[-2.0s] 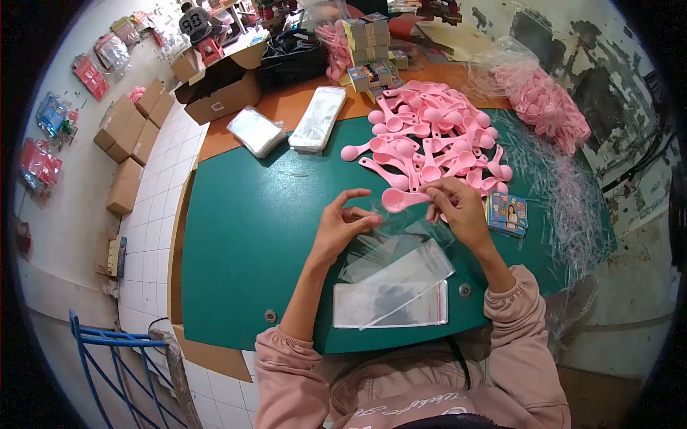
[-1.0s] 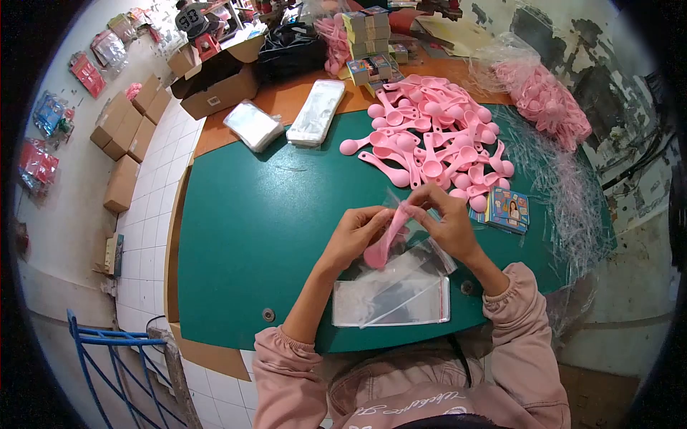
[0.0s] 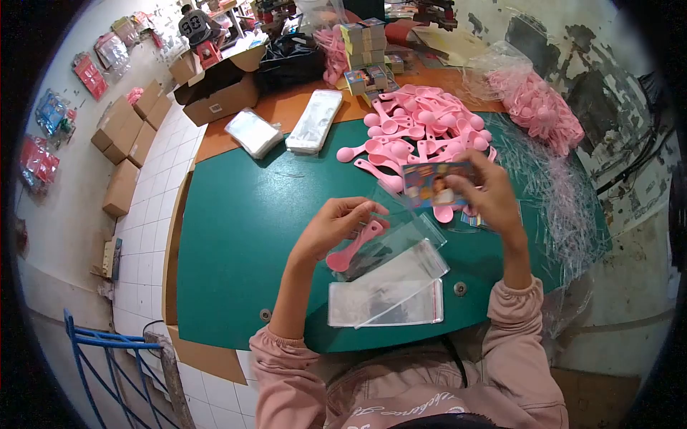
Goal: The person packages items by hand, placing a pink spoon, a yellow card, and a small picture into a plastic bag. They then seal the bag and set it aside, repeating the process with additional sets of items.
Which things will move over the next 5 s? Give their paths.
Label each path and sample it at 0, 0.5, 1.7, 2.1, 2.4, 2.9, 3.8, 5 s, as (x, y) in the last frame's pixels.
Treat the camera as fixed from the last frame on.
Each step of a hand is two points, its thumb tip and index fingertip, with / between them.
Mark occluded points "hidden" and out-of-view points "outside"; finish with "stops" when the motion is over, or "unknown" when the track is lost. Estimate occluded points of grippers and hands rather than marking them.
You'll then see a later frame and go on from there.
pink plastic spoon: (355, 246) (366, 260) (351, 204) (363, 224) (364, 224) (361, 221) (356, 215) (364, 220)
clear plastic bag: (360, 238) (368, 260) (353, 199) (349, 212) (350, 211) (351, 215) (341, 211) (347, 204)
picture card with yellow back: (438, 183) (403, 241) (346, 193) (344, 199) (345, 200) (346, 206) (333, 202) (343, 195)
left hand: (372, 204)/(382, 216) (391, 228)/(385, 190) (317, 200)/(319, 192) (341, 235)/(332, 218) (350, 246)/(346, 223) (354, 245)/(342, 211) (335, 242)/(342, 232) (348, 233)/(342, 235)
right hand: (451, 180)/(453, 168) (391, 236)/(396, 224) (385, 206)/(375, 196) (372, 247)/(366, 222) (369, 266)/(365, 252) (366, 265)/(365, 255) (368, 227)/(366, 216) (371, 211)/(374, 212)

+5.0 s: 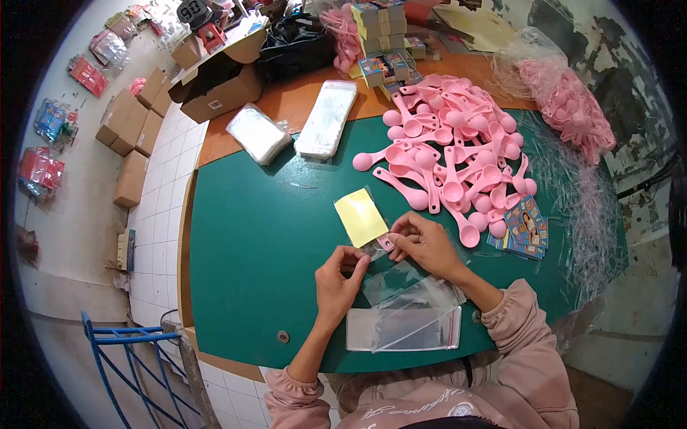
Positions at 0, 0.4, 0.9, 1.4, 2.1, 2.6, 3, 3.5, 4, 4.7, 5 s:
pink plastic spoon: (383, 241) (382, 244) (381, 244) (378, 249) (260, 262) stops
clear plastic bag: (365, 224) (363, 225) (363, 225) (360, 230) (256, 241) stops
picture card with yellow back: (361, 217) (360, 219) (360, 218) (357, 224) (255, 234) stops
pink plastic spoon: (403, 188) (403, 188) (403, 188) (403, 188) (381, 179) (410, 189) (430, 221) (430, 219) (420, 229) (401, 291) (392, 315)
clear plastic bag: (399, 277) (399, 277) (399, 277) (399, 277) (399, 277) (380, 271) (387, 278) (374, 272) (377, 276) (401, 297) (398, 305)
left hand: (366, 258)/(360, 258) (360, 254)/(351, 249) (358, 255)/(343, 249) (354, 246)/(333, 231) (323, 231)/(308, 212) (362, 273)/(359, 242) (381, 272)/(376, 253) (382, 247)/(372, 223) (383, 245)/(380, 228) (399, 264)/(412, 279) (409, 271)/(424, 274)
right hand: (391, 237)/(394, 236) (391, 236)/(394, 236) (390, 240)/(386, 222) (386, 249)/(381, 230) (387, 195)/(386, 183) (410, 165)/(411, 172) (442, 206)/(442, 196) (452, 209)/(456, 200) (446, 217)/(452, 204) (447, 301)/(416, 257) (477, 295)/(460, 264)

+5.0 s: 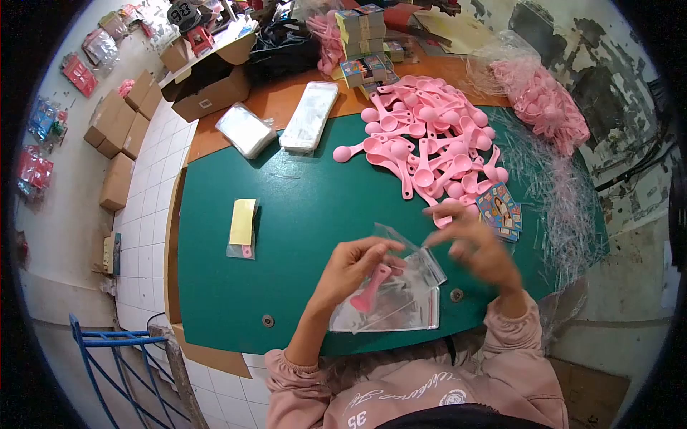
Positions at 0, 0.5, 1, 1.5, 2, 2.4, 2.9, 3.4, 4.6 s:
pink plastic spoon: (371, 290) (369, 279) (378, 291) (389, 273) (384, 266) (381, 261) (380, 270) (374, 270) (390, 291)
clear plastic bag: (376, 279) (372, 268) (382, 284) (391, 264) (361, 249) (361, 248) (360, 255) (358, 253) (370, 270)
picture card with yellow back: (500, 207) (473, 199) (407, 267) (390, 260) (353, 240) (353, 240) (353, 248) (355, 244) (367, 263)
left hand: (385, 245)/(399, 249) (372, 233)/(387, 239) (399, 256)/(405, 239) (358, 278)/(361, 237) (354, 283)/(340, 258) (362, 303)/(351, 275) (358, 298)/(340, 269) (355, 293)/(361, 281) (368, 305)/(363, 304)
right hand: (448, 261)/(432, 236) (490, 201)/(491, 190) (417, 264)/(424, 251) (423, 257)/(429, 253) (391, 291)/(380, 266) (381, 311)/(378, 299) (375, 315)/(376, 305) (495, 235)/(494, 228) (396, 289)/(399, 287)

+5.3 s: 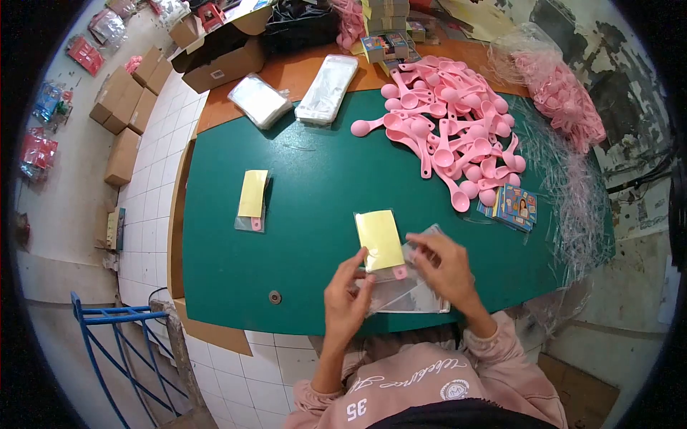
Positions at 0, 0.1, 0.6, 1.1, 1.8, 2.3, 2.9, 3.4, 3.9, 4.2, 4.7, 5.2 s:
pink plastic spoon: (399, 271) (379, 263) (289, 197) stops
clear plastic bag: (381, 247) (362, 237) (272, 187) stops
picture card with yellow back: (379, 239) (361, 230) (268, 181) stops
pink plastic spoon: (452, 188) (452, 188) (452, 184) (477, 221) (441, 241) (440, 247) (425, 265) (383, 289) (382, 283) (387, 286) (404, 302) (409, 283)
clear plastic bag: (401, 281) (401, 281) (416, 267) (409, 286) (393, 293) (393, 293) (403, 286) (397, 283) (395, 277) (393, 288) (404, 310) (406, 286)
picture card with yellow back: (518, 205) (518, 205) (518, 205) (518, 205) (518, 205) (518, 205) (518, 205) (518, 205) (528, 207) (456, 244) (423, 297) (413, 270)
left hand: (370, 277)/(362, 251) (351, 266)/(343, 238) (422, 250)/(418, 234) (416, 256)/(412, 246) (401, 252)/(400, 236) (403, 259)/(405, 240) (412, 262)/(415, 263) (402, 247)/(420, 253) (403, 245)/(414, 245) (407, 247)/(419, 250) (426, 273)/(421, 222) (386, 285)/(385, 238)
right hand: (416, 256)/(414, 237) (429, 225)/(429, 209) (456, 181)/(453, 159) (505, 212)/(496, 203) (480, 237)/(472, 228) (481, 233)/(473, 226) (452, 239)/(452, 226) (516, 197)/(514, 185) (548, 205)/(554, 202) (481, 228)/(484, 219) (429, 273)/(430, 257) (436, 264)/(441, 259)

